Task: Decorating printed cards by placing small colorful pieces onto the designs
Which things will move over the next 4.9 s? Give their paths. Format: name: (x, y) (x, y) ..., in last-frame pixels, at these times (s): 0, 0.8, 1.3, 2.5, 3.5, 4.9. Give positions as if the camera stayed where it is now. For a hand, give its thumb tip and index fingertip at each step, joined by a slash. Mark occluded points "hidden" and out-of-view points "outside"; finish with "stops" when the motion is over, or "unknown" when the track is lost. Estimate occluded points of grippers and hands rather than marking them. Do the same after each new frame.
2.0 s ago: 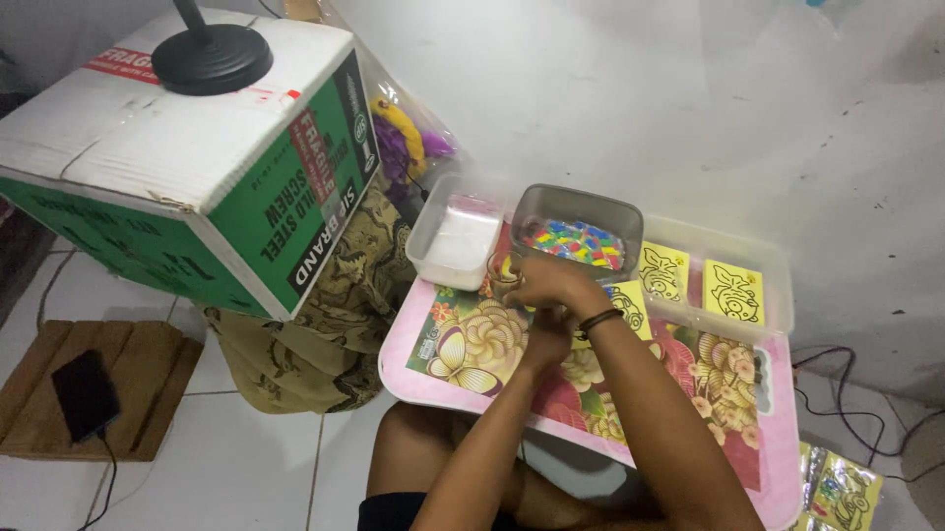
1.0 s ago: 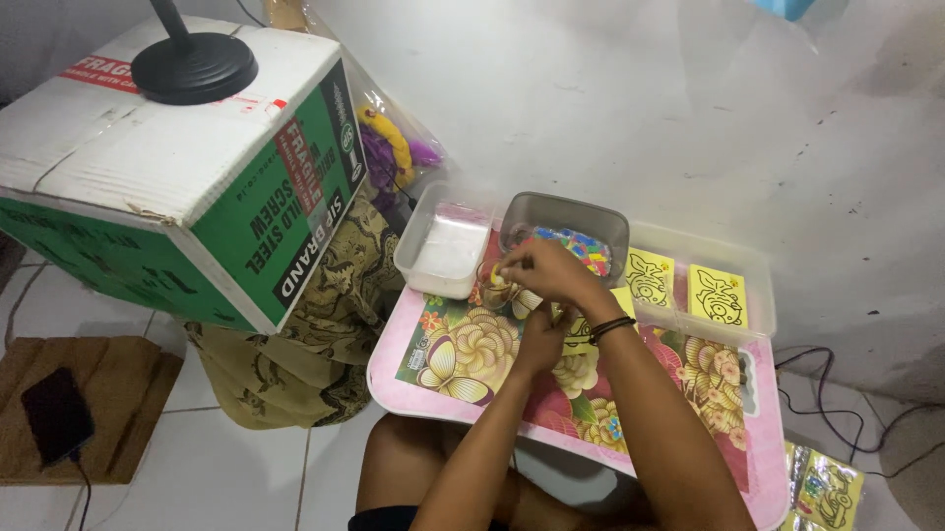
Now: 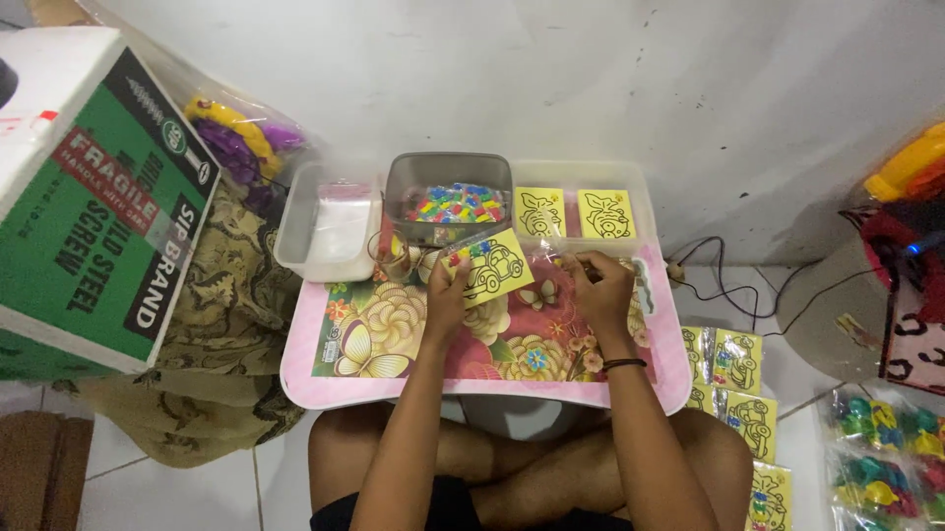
left hand: (466, 259)/(468, 254) (474, 263)/(476, 253) (478, 267)/(482, 262) (502, 289)/(487, 258) (500, 280)/(486, 258) (497, 278)/(482, 254)
right hand: (567, 256)/(568, 260) (579, 251)/(590, 240) (578, 263)/(574, 258) (564, 263)/(540, 271) (533, 291)/(533, 283) (540, 272)/(530, 271)

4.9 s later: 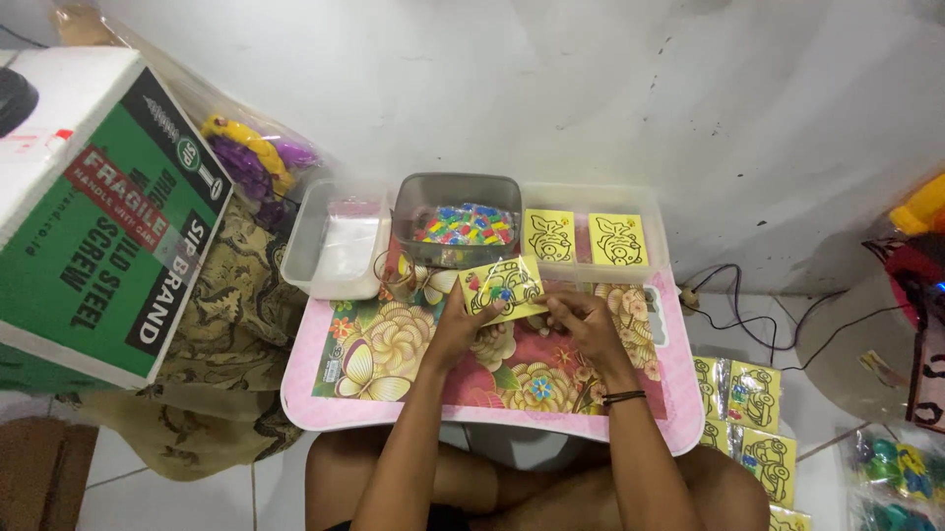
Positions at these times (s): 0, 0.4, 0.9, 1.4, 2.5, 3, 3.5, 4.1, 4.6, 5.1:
yellow car card with colorful pieces: (503, 289) (508, 294) (511, 300) (513, 303) (533, 314) (523, 313) (517, 304) (517, 303) (524, 318) (521, 316)
clear plastic sleeve: (555, 289) (558, 288) (550, 296) (540, 299) (539, 307) (523, 305) (517, 298) (517, 297) (524, 311) (521, 309)
left hand: (503, 303)/(490, 276) (509, 308)/(496, 279) (510, 314)/(499, 282) (515, 319)/(498, 276) (503, 299)/(515, 292) (518, 311)/(511, 291) (513, 301)/(501, 284) (512, 299)/(502, 286) (515, 308)/(509, 302) (514, 305)/(515, 293)
right hand: (547, 298)/(538, 297) (538, 308)/(528, 301) (535, 302)/(516, 295) (538, 313)/(526, 288) (552, 300)/(590, 260) (550, 308)/(575, 253) (542, 323)/(559, 258) (541, 318)/(556, 258) (550, 307)/(571, 252) (548, 307)/(567, 256)

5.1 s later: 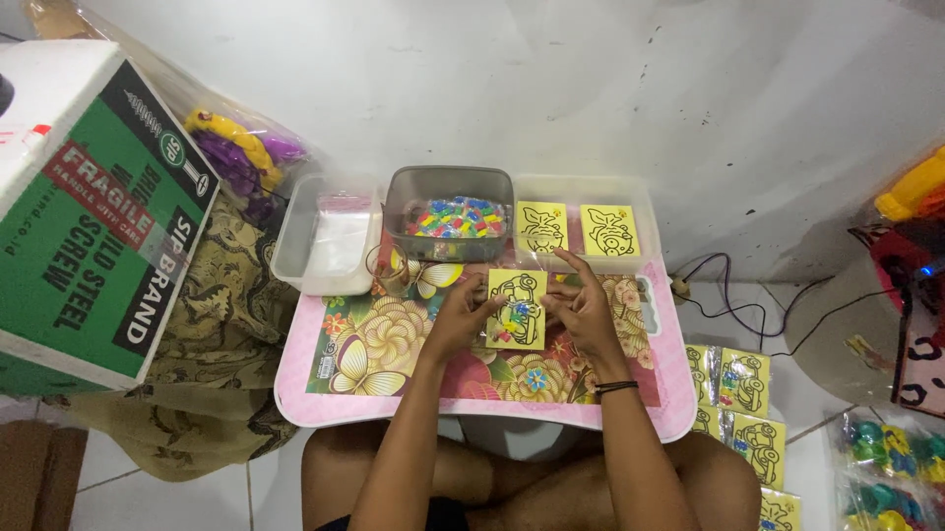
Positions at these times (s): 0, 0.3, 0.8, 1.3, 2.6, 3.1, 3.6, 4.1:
yellow car card with colorful pieces: (515, 308) (515, 310) (521, 317) (520, 321) (530, 322) (530, 321) (536, 322) (738, 369)
clear plastic sleeve: (515, 301) (516, 302) (522, 309) (520, 314) (530, 319) (530, 319) (536, 322) (738, 369)
left hand: (508, 297)/(509, 285) (509, 300)/(508, 284) (506, 306)/(512, 287) (496, 290)/(498, 258) (495, 291)/(498, 287) (507, 295)/(508, 304) (491, 289)/(492, 309) (493, 289)/(494, 307)
right hand: (542, 299)/(561, 248) (544, 300)/(559, 252) (543, 297)/(545, 261) (547, 303)/(550, 269) (555, 290)/(553, 297) (546, 301)/(557, 258) (542, 297)/(560, 263) (767, 357)/(792, 342)

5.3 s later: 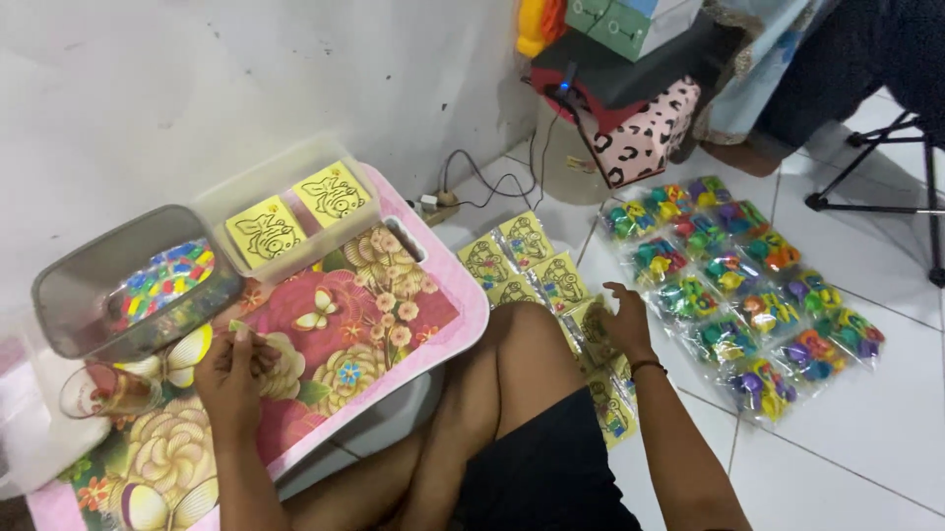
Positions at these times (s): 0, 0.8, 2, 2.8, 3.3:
left hand: (242, 330)/(262, 346) (239, 330)/(258, 344) (105, 375)/(134, 378) (99, 374)/(99, 357) (53, 394)/(68, 370)
right hand: (599, 308)/(603, 283) (599, 280)/(608, 261) (288, 306)/(282, 303) (292, 303)/(286, 301) (284, 304)/(277, 310)

